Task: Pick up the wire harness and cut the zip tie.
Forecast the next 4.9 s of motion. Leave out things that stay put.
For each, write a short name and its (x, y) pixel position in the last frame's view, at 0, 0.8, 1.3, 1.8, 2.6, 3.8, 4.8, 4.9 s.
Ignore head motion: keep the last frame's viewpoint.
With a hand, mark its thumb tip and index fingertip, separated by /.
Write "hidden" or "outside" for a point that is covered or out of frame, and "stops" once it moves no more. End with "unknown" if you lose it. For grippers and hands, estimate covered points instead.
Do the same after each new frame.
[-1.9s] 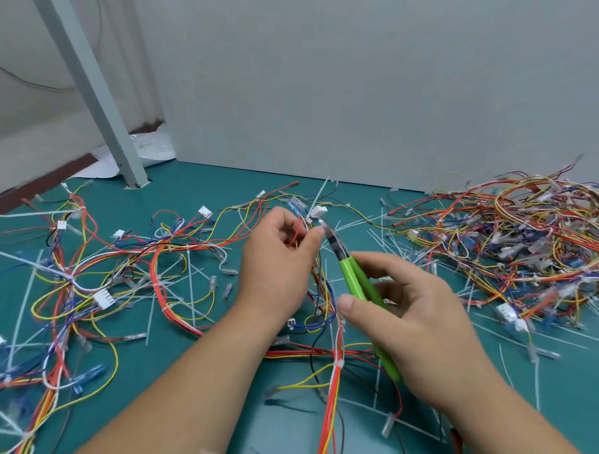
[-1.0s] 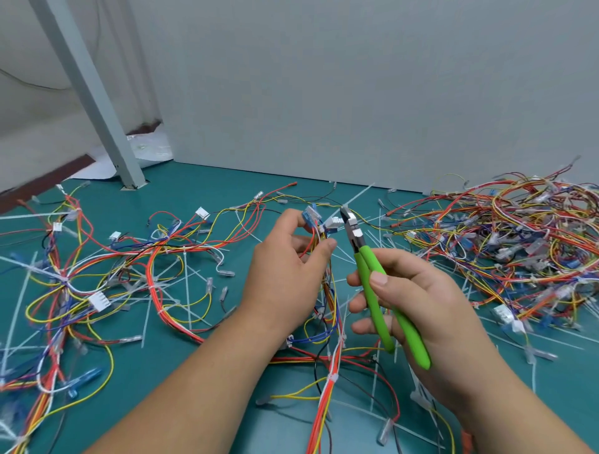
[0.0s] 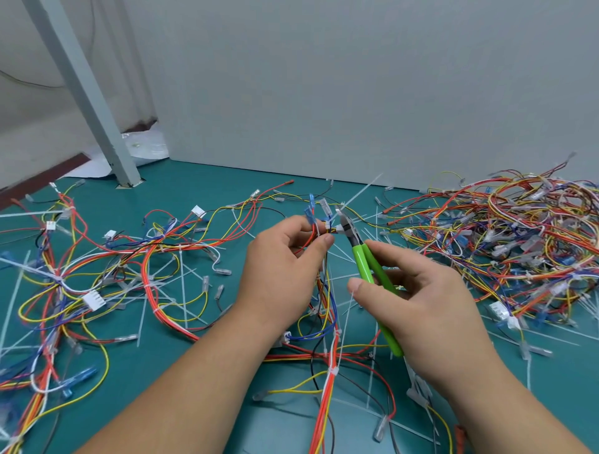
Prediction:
green-handled wire cutters: (365, 260) (360, 261) (355, 261) (358, 262) (359, 263) (390, 256) (363, 264) (362, 265)
multicolored wire harness: (328, 305) (330, 305) (329, 303) (331, 303) (330, 304) (335, 287) (319, 276) (314, 273)
left hand: (331, 237)/(331, 236) (330, 234)/(334, 232) (327, 229)/(329, 232) (329, 231)/(333, 232) (331, 232)/(334, 233) (308, 236)/(282, 197) (274, 223)/(282, 214) (272, 222)/(274, 208)
right hand: (355, 290)/(357, 251) (351, 297)/(359, 246) (343, 303)/(356, 250) (345, 298)/(355, 252) (351, 294)/(353, 251) (382, 275)/(375, 238) (355, 303)/(363, 246) (354, 306)/(366, 249)

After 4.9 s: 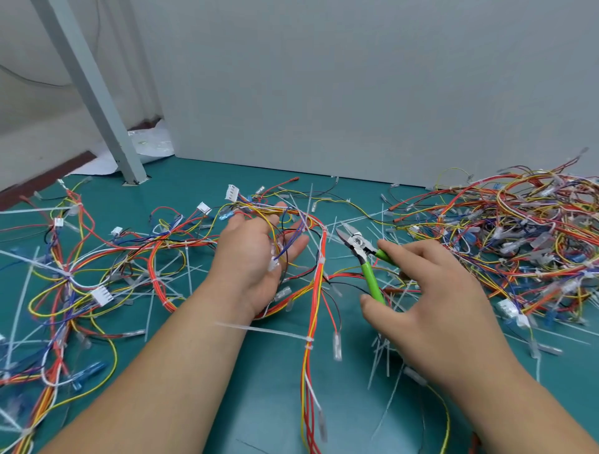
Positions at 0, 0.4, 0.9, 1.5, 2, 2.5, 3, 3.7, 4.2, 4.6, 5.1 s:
green-handled wire cutters: (369, 262) (367, 264) (369, 271) (371, 270) (384, 258) (376, 259) (374, 266) stops
multicolored wire harness: (320, 270) (330, 274) (337, 282) (338, 280) (337, 276) (333, 273) (336, 279) (348, 287) stops
left hand: (278, 218)/(280, 205) (292, 215)/(284, 198) (305, 218)/(291, 194) (302, 217)/(289, 198) (298, 217)/(291, 198) (305, 226)/(289, 200) (315, 231)/(296, 209) (315, 231)/(306, 195) (322, 234)/(313, 203) (323, 231)/(303, 195) (325, 230)/(297, 194)
right hand: (361, 302)/(372, 245) (360, 304)/(371, 255) (366, 305)/(365, 257) (373, 303)/(367, 257) (375, 288)/(372, 257) (369, 297)/(376, 248) (375, 305)/(377, 253) (381, 302)/(377, 253) (382, 302)/(376, 254) (383, 301)/(377, 253) (377, 295)/(369, 252)

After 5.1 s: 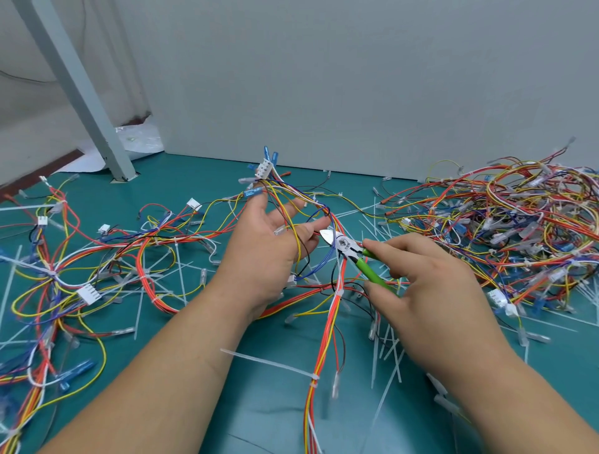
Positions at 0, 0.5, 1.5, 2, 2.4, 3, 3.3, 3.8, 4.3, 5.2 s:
green-handled wire cutters: (362, 259) (380, 266) (402, 254) (383, 259) (380, 257) (365, 254) stops
multicolored wire harness: (340, 283) (323, 266) (363, 254) (343, 267) (314, 266) stops
left hand: (315, 224)/(287, 188) (287, 210)/(258, 188) (263, 211)/(233, 226) (350, 229)/(344, 263) (319, 232)/(326, 236) (317, 233)/(324, 234) (318, 234)/(326, 235) (320, 235)/(329, 232) (319, 235)/(329, 232) (322, 238)/(332, 237)
right hand: (368, 287)/(359, 244) (389, 288)/(343, 270) (409, 264)/(355, 236) (379, 268)/(345, 238) (362, 273)/(363, 243) (360, 281)/(370, 243) stops

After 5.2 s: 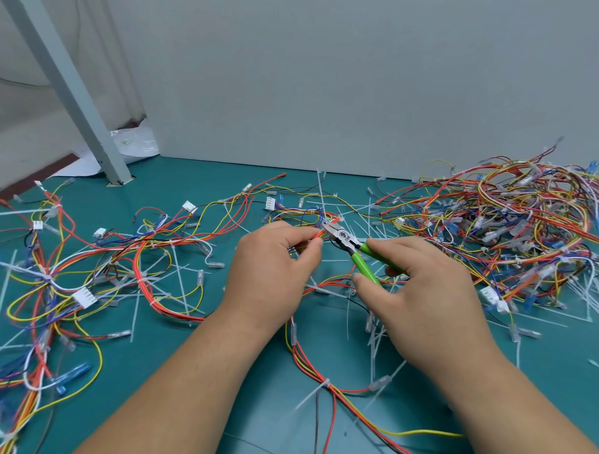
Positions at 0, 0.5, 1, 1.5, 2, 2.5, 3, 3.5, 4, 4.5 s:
green-handled wire cutters: (360, 254) (363, 255) (372, 252) (379, 246) (381, 239) (377, 239) (375, 240) (358, 255) stops
multicolored wire harness: (306, 264) (307, 264) (308, 264) (305, 261) (311, 251) (303, 254) (297, 251) (300, 247) stops
left hand: (316, 238)/(325, 237) (317, 240)/(326, 240) (313, 235)/(319, 243) (316, 225)/(314, 233) (318, 229)/(318, 212) (321, 247)/(327, 228) (301, 234)/(300, 234) (306, 230)/(308, 225) (317, 237)/(302, 236) (316, 236)/(303, 237)
right hand: (355, 280)/(361, 244) (358, 280)/(360, 244) (362, 273)/(366, 245) (366, 262)/(374, 236) (365, 258)/(378, 228) (365, 263)/(374, 227) (365, 265)/(371, 229) (349, 282)/(359, 243) (352, 282)/(362, 243) (354, 279)/(359, 243)

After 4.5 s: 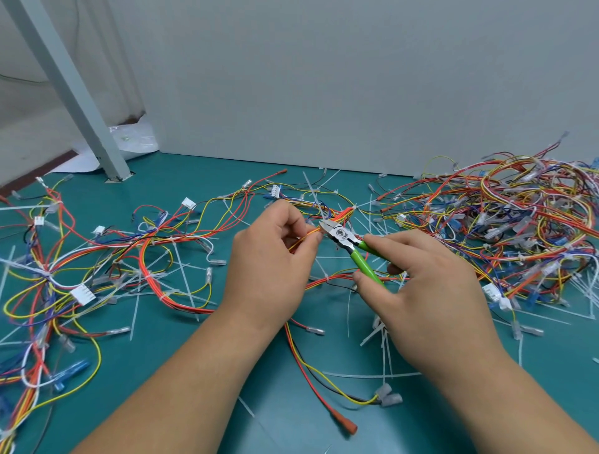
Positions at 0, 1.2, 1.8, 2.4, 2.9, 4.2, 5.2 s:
green-handled wire cutters: (359, 251) (380, 246) (377, 245) (423, 227) (407, 236) (345, 259) (359, 250)
multicolored wire harness: (303, 242) (309, 236) (328, 249) (338, 222) (333, 226) (314, 223) (314, 224)
left hand: (317, 233)/(304, 233) (318, 229)/(313, 214) (329, 238)/(344, 220) (314, 221)/(335, 218) (320, 236)/(326, 229) (307, 224)/(305, 232) (307, 223)/(310, 227)
right hand: (355, 276)/(360, 239) (382, 244)/(346, 243) (375, 244)/(344, 235) (435, 212)/(384, 200) (407, 224)/(379, 211) (334, 286)/(347, 238) (347, 273)/(348, 246)

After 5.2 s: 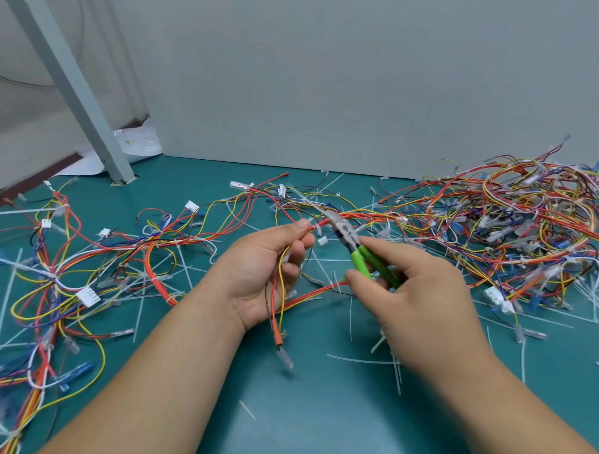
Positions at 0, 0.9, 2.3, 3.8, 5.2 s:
green-handled wire cutters: (361, 253) (412, 242) (345, 371) (357, 321) (349, 268)
multicolored wire harness: (316, 227) (346, 237) (339, 282) (326, 277) (305, 274)
left hand: (310, 226)/(313, 230) (345, 260)/(360, 212) (358, 273)/(354, 287) (284, 208)/(308, 240) (305, 217)/(316, 229)
right hand: (349, 275)/(350, 249) (419, 225)/(378, 210) (317, 396)/(272, 376) (360, 359)/(305, 298) (344, 289)/(331, 250)

